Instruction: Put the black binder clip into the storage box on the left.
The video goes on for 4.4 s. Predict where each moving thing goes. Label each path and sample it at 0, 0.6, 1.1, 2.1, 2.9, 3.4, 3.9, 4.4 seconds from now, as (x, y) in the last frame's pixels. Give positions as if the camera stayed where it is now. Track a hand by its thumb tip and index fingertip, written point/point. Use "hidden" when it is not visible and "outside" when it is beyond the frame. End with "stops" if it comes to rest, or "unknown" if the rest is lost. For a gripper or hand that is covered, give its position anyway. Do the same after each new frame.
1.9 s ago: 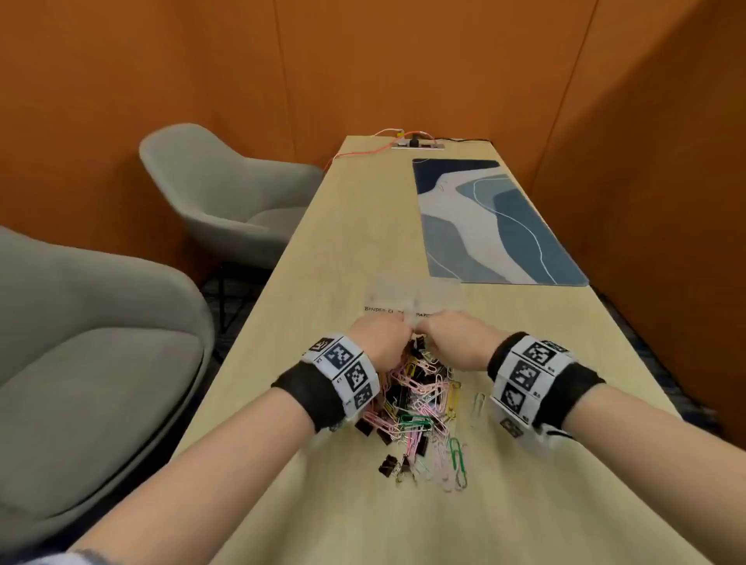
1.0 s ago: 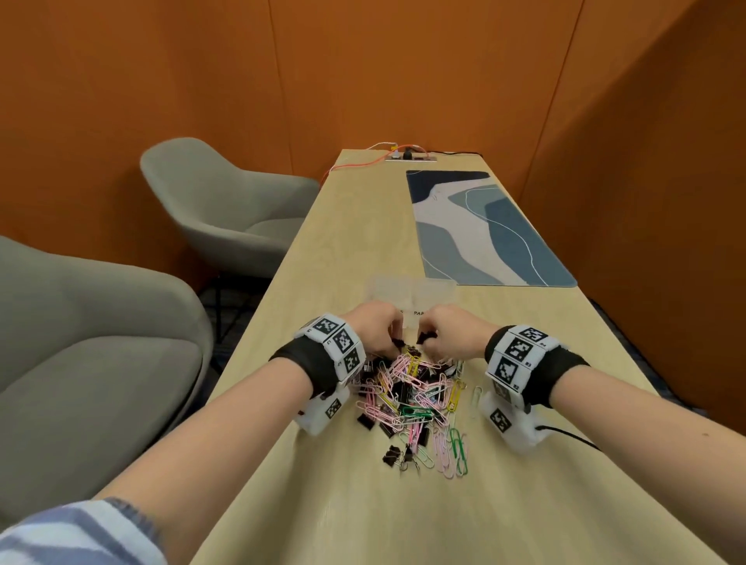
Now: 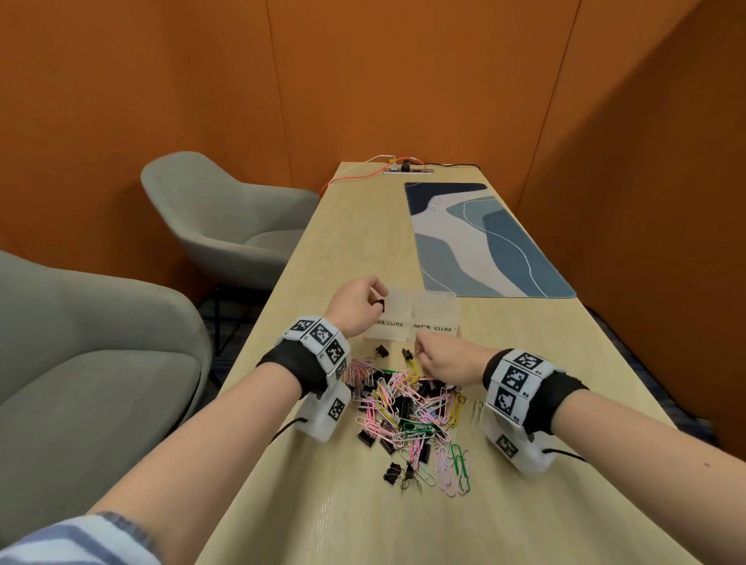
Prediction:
black binder clip: hidden (402, 289) (387, 316) hidden hidden hidden hidden hidden
black binder clip: (407, 354) (407, 354) (407, 354) (403, 313) hidden hidden hidden hidden
left hand: (376, 302)/(385, 296) (365, 292)/(377, 291) (382, 356)/(391, 351) (377, 291)/(386, 291) (374, 389)/(383, 373) (394, 351)/(405, 359) (439, 383)/(422, 367) (423, 378)/(424, 365)
right hand: (421, 354)/(422, 355) (401, 285)/(401, 295) (405, 285)/(389, 293) (414, 322)/(411, 325) (447, 374)/(433, 368) (459, 390)/(440, 377) (449, 389)/(449, 378) (451, 376)/(443, 369)

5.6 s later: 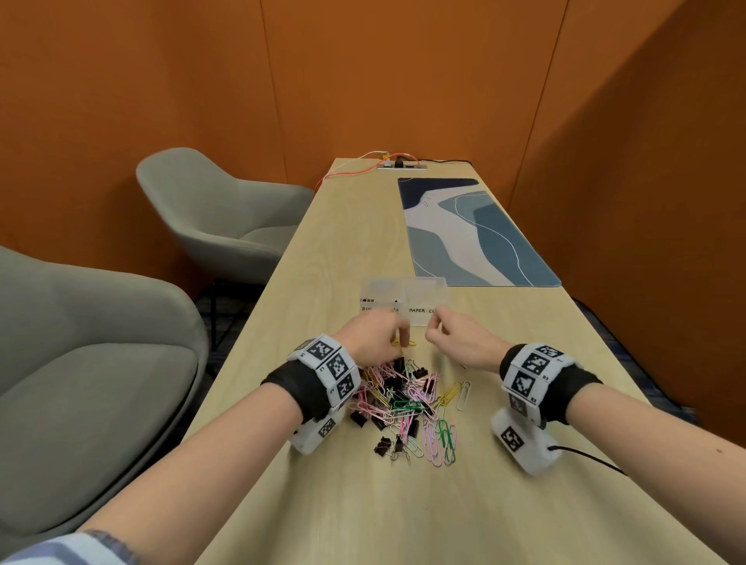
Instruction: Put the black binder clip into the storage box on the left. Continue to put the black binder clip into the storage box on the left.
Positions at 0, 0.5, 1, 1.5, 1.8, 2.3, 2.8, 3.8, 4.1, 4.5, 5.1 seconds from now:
black binder clip: hidden (434, 340) hidden hidden hidden (397, 292) hidden hidden hidden hidden hidden
black binder clip: hidden (401, 356) (389, 310) hidden hidden hidden hidden hidden hidden hidden hidden
left hand: (400, 348)/(404, 342) (401, 361)/(400, 352) (388, 311)/(395, 309) (386, 279)/(380, 284) (387, 264)/(385, 274) (389, 363)/(391, 356) (396, 373)/(398, 359) (363, 316)/(365, 314) (343, 385)/(350, 369) (351, 362)/(358, 354) (358, 353)/(370, 350)
right hand: (427, 331)/(430, 334) (429, 332)/(430, 331) (424, 347)/(429, 360) (417, 369)/(423, 360) (419, 366)/(426, 365) (395, 290)/(409, 299) (380, 288)/(385, 289) (418, 348)/(400, 352) (390, 331)/(381, 346) (395, 354)/(389, 351) (377, 337)/(397, 346)

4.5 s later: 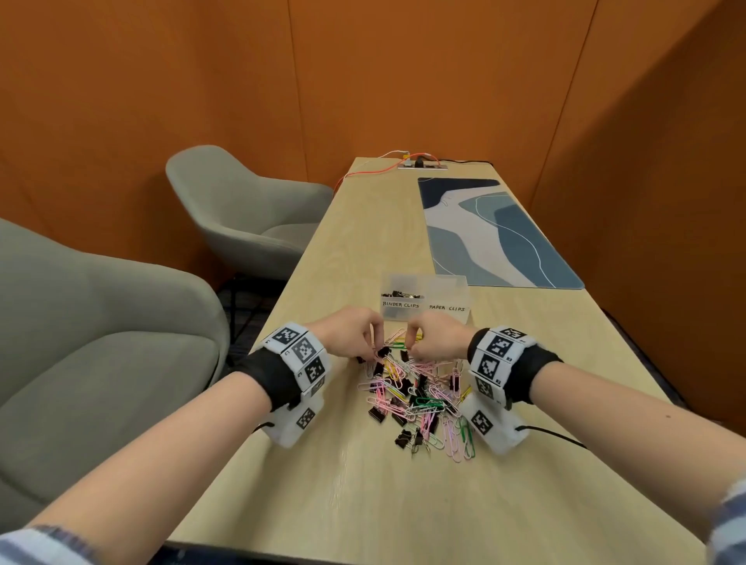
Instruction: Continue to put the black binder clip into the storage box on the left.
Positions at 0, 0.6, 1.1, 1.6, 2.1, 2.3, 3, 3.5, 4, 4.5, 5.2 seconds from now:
black binder clip: (384, 351) (387, 350) (377, 327) (367, 304) (381, 285) (395, 288) hidden hidden hidden hidden hidden
black binder clip: hidden hidden hidden hidden hidden hidden (378, 367) (376, 348) hidden hidden hidden
black binder clip: hidden hidden hidden hidden hidden hidden hidden (401, 381) (406, 371) (410, 361) hidden
left hand: (373, 355)/(379, 347) (380, 347)/(391, 344) (384, 356)/(383, 345) (378, 301)/(380, 301) (393, 281)/(387, 282) (404, 269)/(401, 278) (375, 375)/(384, 354) (379, 358)/(381, 346) (402, 373)/(392, 359) (396, 380)/(394, 360) (394, 283)/(389, 284)
right hand: (416, 349)/(409, 347) (399, 331)/(419, 341) (410, 276)/(419, 269) (397, 285)/(404, 288) (423, 269)/(407, 271) (421, 296)/(409, 299) (409, 386)/(398, 369) (411, 367)/(398, 353) (401, 383)/(402, 375) (413, 370)/(411, 362) (422, 274)/(417, 272)

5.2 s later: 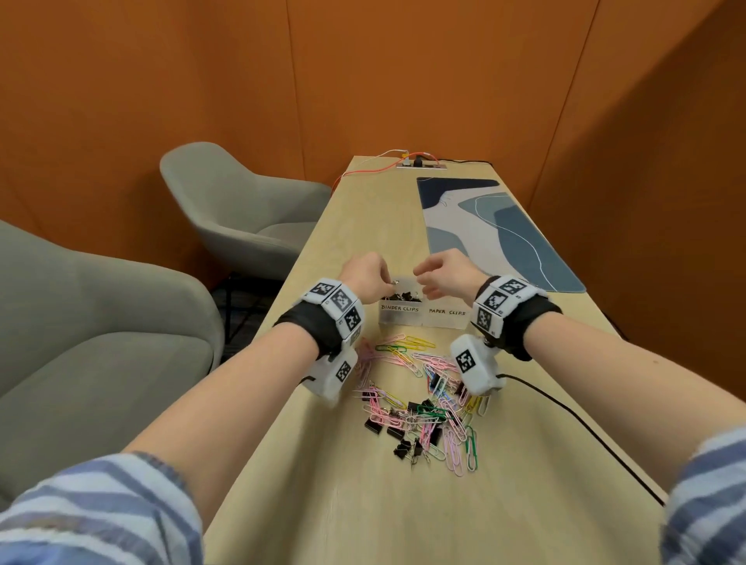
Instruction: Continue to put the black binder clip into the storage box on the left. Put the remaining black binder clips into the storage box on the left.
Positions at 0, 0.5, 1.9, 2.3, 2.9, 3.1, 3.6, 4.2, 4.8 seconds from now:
black binder clip: hidden (461, 388) (460, 372) (470, 363) hidden hidden hidden hidden hidden
black binder clip: hidden hidden (430, 374) (425, 356) (393, 285) hidden hidden hidden hidden
black binder clip: hidden hidden (421, 390) (421, 390) (421, 390) (418, 389) (421, 352) (404, 285) hidden
black binder clip: (373, 426) (373, 426) (373, 426) (373, 426) (373, 426) (373, 426) (373, 426) (357, 403) (353, 391)
left hand: (393, 287)/(388, 287) (428, 350)/(430, 345) (429, 372)/(431, 360) (428, 364)/(427, 350) (393, 291)/(397, 283) (399, 290)/(402, 277) (369, 403)/(382, 381) (358, 371)/(360, 368) (352, 361)/(355, 358)
right hand: (422, 277)/(417, 275) (469, 386)/(463, 374) (466, 367)/(459, 366) (470, 355)/(457, 362) (428, 395)/(427, 380) (422, 396)/(418, 370) (423, 354)/(430, 350) (408, 281)/(421, 280) (385, 388)/(378, 381)

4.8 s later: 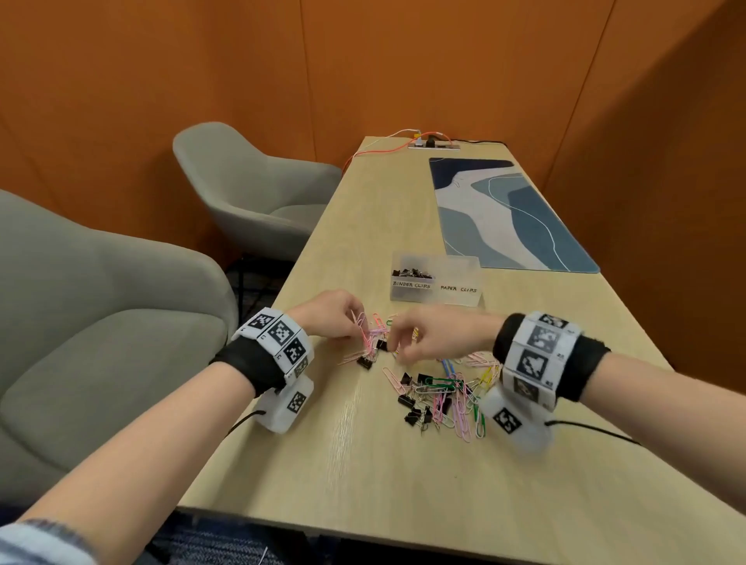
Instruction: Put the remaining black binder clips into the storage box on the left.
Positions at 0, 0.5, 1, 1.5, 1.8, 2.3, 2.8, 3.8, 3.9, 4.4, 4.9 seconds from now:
black binder clip: (365, 362) (360, 360) (360, 360) (365, 354) (372, 374) (384, 409) (386, 387) hidden hidden hidden hidden
black binder clip: (382, 345) (430, 340) hidden hidden hidden hidden hidden hidden hidden hidden hidden
black binder clip: (424, 380) (424, 380) (420, 379) (434, 361) (442, 350) (459, 349) (463, 335) (470, 307) (471, 278) (427, 258) hidden
black binder clip: (406, 401) (406, 401) (406, 401) (406, 401) (406, 401) (406, 401) (408, 398) (438, 299) (446, 268) (412, 264) hidden
left hand: (364, 334)/(367, 331) (392, 351)/(395, 336) (375, 347)/(378, 339) (364, 363)/(373, 355) (373, 346)/(381, 350) (389, 364)/(395, 361) (389, 401)/(393, 386) (400, 299)/(396, 299) (405, 271)/(399, 268) (391, 260)/(407, 252) (431, 381)/(431, 366)
right hand: (397, 358)/(390, 352) (433, 333)/(411, 344) (406, 377)/(411, 363) (424, 349)/(417, 344) (442, 344)/(434, 345) (428, 338)/(431, 346) (408, 398)/(406, 383) (431, 291)/(440, 297) (439, 263)/(458, 264) (420, 254)/(419, 258) (469, 349)/(449, 353)

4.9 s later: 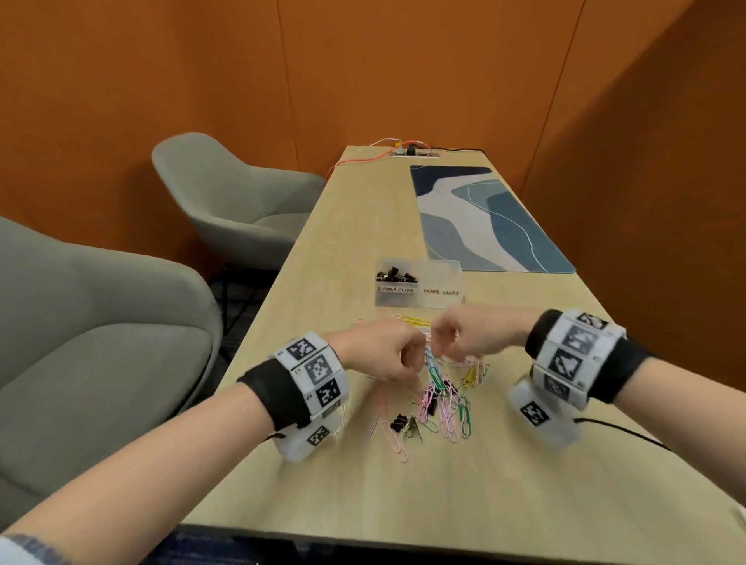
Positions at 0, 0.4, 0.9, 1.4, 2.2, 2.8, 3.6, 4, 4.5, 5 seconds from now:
black binder clip: (399, 423) (399, 423) (399, 423) (399, 423) (399, 423) (399, 423) (404, 398) (436, 332) (408, 255) hidden
black binder clip: hidden hidden (448, 378) (442, 374) (454, 337) (481, 378) hidden hidden hidden hidden
black binder clip: (431, 407) (431, 407) (431, 407) (431, 407) (435, 415) (406, 380) (373, 340) (388, 266) hidden hidden
left hand: (417, 384)/(416, 369) (430, 387)/(435, 368) (399, 353)/(393, 340) (436, 371)/(439, 349) (435, 413)/(433, 409) (433, 392)/(432, 384) (388, 340)/(386, 332) (395, 258)/(394, 257) (363, 249)/(380, 254) (351, 265)/(364, 270)
right hand: (452, 351)/(433, 355) (444, 409)/(446, 374) (471, 362)/(467, 354) (444, 379)/(448, 372) (457, 340)/(466, 342) (458, 401)/(460, 404) (413, 396)/(410, 392) (443, 329)/(444, 336) (413, 250)/(412, 259) (405, 251)/(392, 252)

